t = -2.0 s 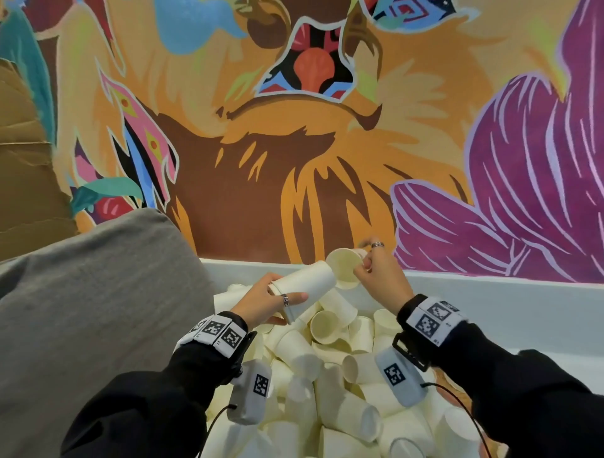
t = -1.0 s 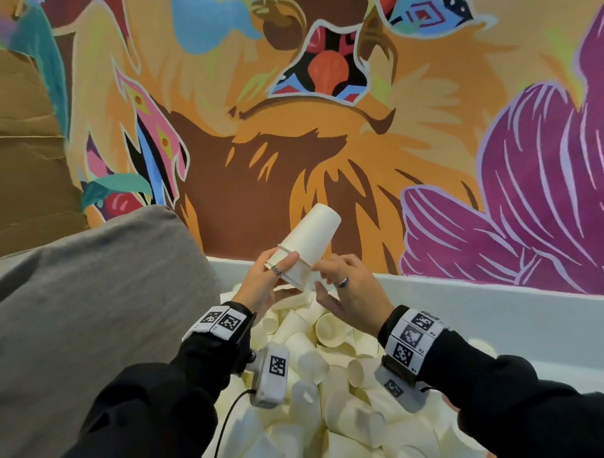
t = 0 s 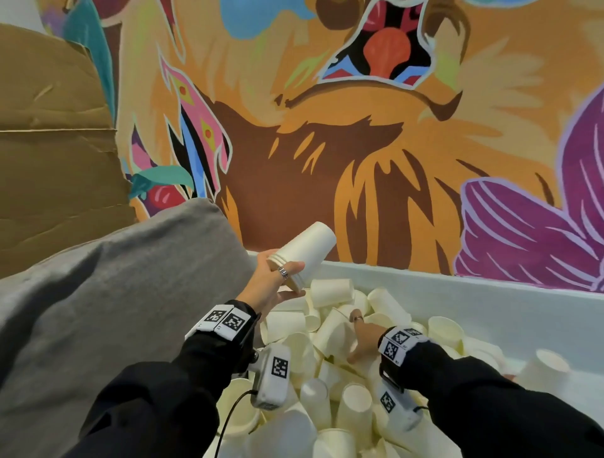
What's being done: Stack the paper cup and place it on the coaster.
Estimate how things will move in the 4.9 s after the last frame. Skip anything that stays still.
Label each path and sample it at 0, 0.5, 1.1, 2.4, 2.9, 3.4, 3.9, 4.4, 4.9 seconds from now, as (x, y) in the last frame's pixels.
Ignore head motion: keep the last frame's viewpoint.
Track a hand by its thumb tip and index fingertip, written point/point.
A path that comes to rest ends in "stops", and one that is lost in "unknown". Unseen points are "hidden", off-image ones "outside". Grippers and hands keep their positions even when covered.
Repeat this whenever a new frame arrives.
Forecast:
stack of white paper cups: (304, 253) (321, 268) (319, 276) (320, 274) (335, 278) (269, 269) (264, 268) (315, 252) (418, 269)
white paper cup: (343, 340) (364, 269) hidden hidden hidden hidden hidden hidden hidden
white paper cup: hidden hidden hidden hidden hidden hidden (302, 324) (372, 293) (459, 271)
left hand: (303, 264)/(285, 252) (321, 270)/(305, 251) (315, 273)/(298, 257) (312, 264)/(296, 253) (323, 272)/(315, 261) (264, 262)/(249, 254) (259, 263)/(246, 255) (307, 246)/(296, 237) (422, 257)/(405, 246)
right hand: (343, 356)/(351, 307) (365, 292)/(363, 240) (355, 287)/(360, 288) (420, 256)/(422, 249) (368, 256)/(366, 253) (305, 332)/(306, 333) (298, 326)/(309, 331) (357, 294)/(375, 270) (457, 295)/(449, 229)

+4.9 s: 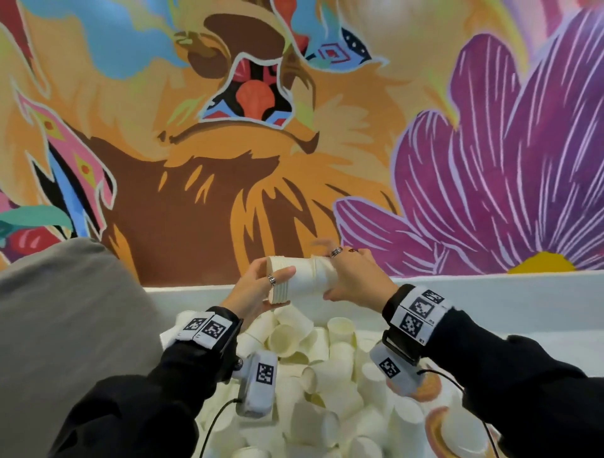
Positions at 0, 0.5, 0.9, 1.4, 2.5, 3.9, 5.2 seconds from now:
stack of white paper cups: (293, 278) (393, 278) (450, 287) (512, 372) outside outside hidden
left hand: (293, 267)/(283, 260) (377, 275)/(366, 264) (442, 285)/(423, 275) (526, 405)/(495, 362) outside outside/(463, 438) outside/(145, 420)
right hand: (325, 294)/(313, 241) (411, 271)/(409, 247) (473, 261)/(459, 256) (503, 349)/(480, 316) outside (477, 393)/(467, 383) outside/(191, 430)

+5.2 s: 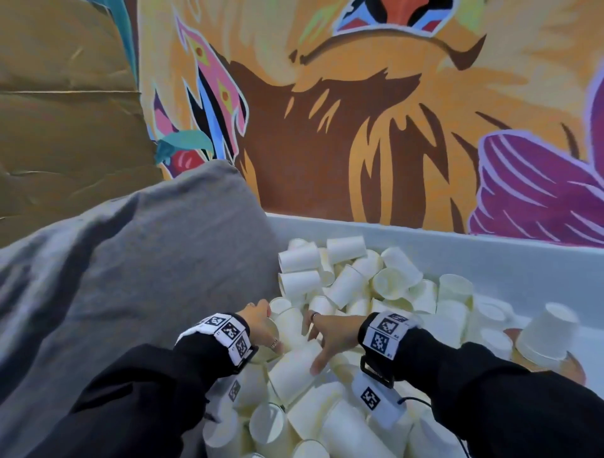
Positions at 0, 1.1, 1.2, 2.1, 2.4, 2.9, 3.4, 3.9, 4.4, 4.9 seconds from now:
stack of white paper cups: (286, 330) (290, 252) (286, 250) (270, 235) (297, 234) (338, 242) (324, 240) (286, 229) (287, 235) (286, 227)
white paper cup: hidden hidden hidden (339, 280) (348, 266) (357, 243) hidden hidden hidden hidden
white paper cup: (346, 248) (346, 248) (346, 248) (346, 248) hidden hidden hidden (346, 249) (338, 247) (337, 220)
left hand: (285, 351)/(269, 316) (278, 232)/(278, 230) (280, 240)/(274, 226) (266, 224)/(254, 211) (296, 223)/(285, 212) (348, 239)/(335, 224) (315, 232)/(301, 221) (284, 221)/(270, 212) (286, 229)/(272, 218) (281, 219)/(268, 211)
right hand: (308, 371)/(305, 334) (306, 257)/(315, 238) (303, 249)/(311, 241) (324, 255)/(340, 248) (326, 268)/(341, 235) (338, 266)/(343, 218) (351, 231)/(358, 218) (357, 257)/(356, 253) (355, 244)/(355, 237) (357, 211)/(365, 206)

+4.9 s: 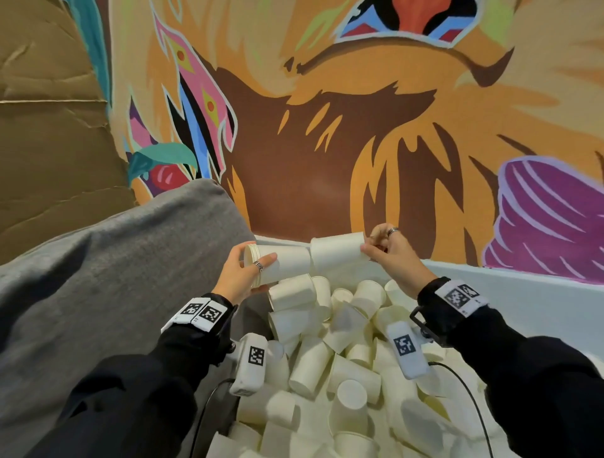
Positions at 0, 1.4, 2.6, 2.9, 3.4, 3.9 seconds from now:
stack of white paper cups: (278, 263) (291, 265) (301, 259) (313, 267) (317, 267) (322, 265)
white paper cup: (345, 327) (342, 306) (368, 302) (347, 274) (346, 269) hidden
left hand: (274, 254)/(258, 243) (284, 257)/(270, 243) (295, 249)/(282, 235) (311, 257)/(298, 242) (323, 263)/(310, 245) (313, 258)/(300, 240)
right hand: (362, 245)/(371, 240) (364, 284)/(357, 283) (342, 300)/(362, 256) (341, 297)/(345, 245) (341, 289)/(347, 236) (362, 260)/(374, 246)

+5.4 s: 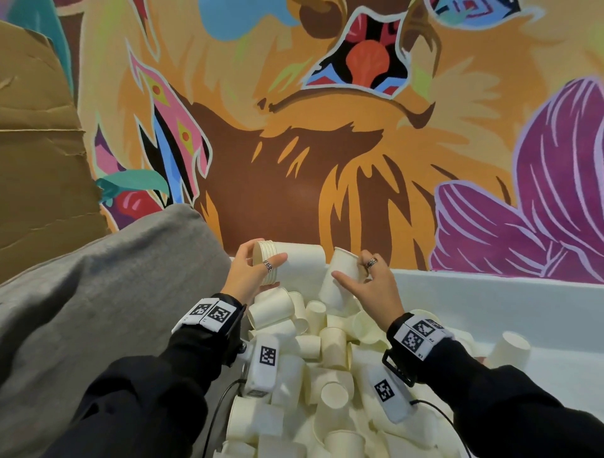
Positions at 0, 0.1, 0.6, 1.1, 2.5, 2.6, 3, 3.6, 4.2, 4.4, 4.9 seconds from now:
stack of white paper cups: (290, 262) (293, 263) (321, 272) (425, 287) (546, 308) (541, 321) (521, 339) stops
white paper cup: (341, 279) (346, 276) (371, 278) (447, 289) hidden hidden hidden hidden hidden hidden hidden
white paper cup: hidden hidden hidden hidden hidden hidden hidden hidden (367, 325) (365, 325) (358, 310)
left hand: (283, 254)/(266, 239) (285, 253)/(268, 238) (311, 262)/(297, 246) (416, 274)/(398, 257) (547, 340)/(508, 311) (540, 344)/(506, 318) (515, 344)/(489, 323) (427, 296)/(406, 282) (284, 308)/(276, 291) (273, 316)/(262, 293) (273, 324)/(263, 301)
right hand: (335, 273)/(359, 276) (338, 273)/(361, 273) (369, 302)/(374, 268) (429, 305)/(441, 260) (540, 299)/(535, 275) (532, 309)/(524, 285) (526, 330)/(515, 313) (465, 289)/(458, 275) (369, 321)/(364, 317) (362, 328)/(360, 316) (351, 303)/(359, 303)

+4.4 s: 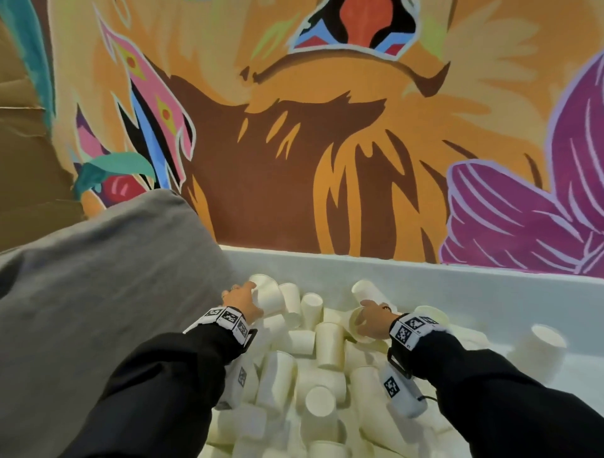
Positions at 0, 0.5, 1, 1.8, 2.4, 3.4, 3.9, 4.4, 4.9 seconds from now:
stack of white paper cups: (268, 298) (268, 298) (284, 276) (278, 256) (248, 270) (295, 276) (299, 276) (320, 258) (445, 279)
white paper cup: (361, 323) (353, 307) (362, 258) hidden hidden hidden hidden hidden hidden
white paper cup: hidden hidden hidden hidden (314, 414) (320, 250) (336, 235) hidden hidden
left hand: (261, 310)/(251, 285) (261, 318)/(254, 293) (280, 300)/(275, 267) (286, 286)/(271, 250) (254, 301)/(236, 258) (295, 310)/(292, 263) (299, 312)/(296, 262) (327, 296)/(315, 250) (463, 315)/(446, 261)
right hand: (358, 326)/(358, 313) (345, 299)/(356, 299) (356, 248)/(376, 235) (313, 349)/(320, 333) (309, 410)/(308, 377) (321, 288)/(338, 202) (319, 258)/(351, 200) (329, 255)/(338, 223) (450, 271)/(449, 224)

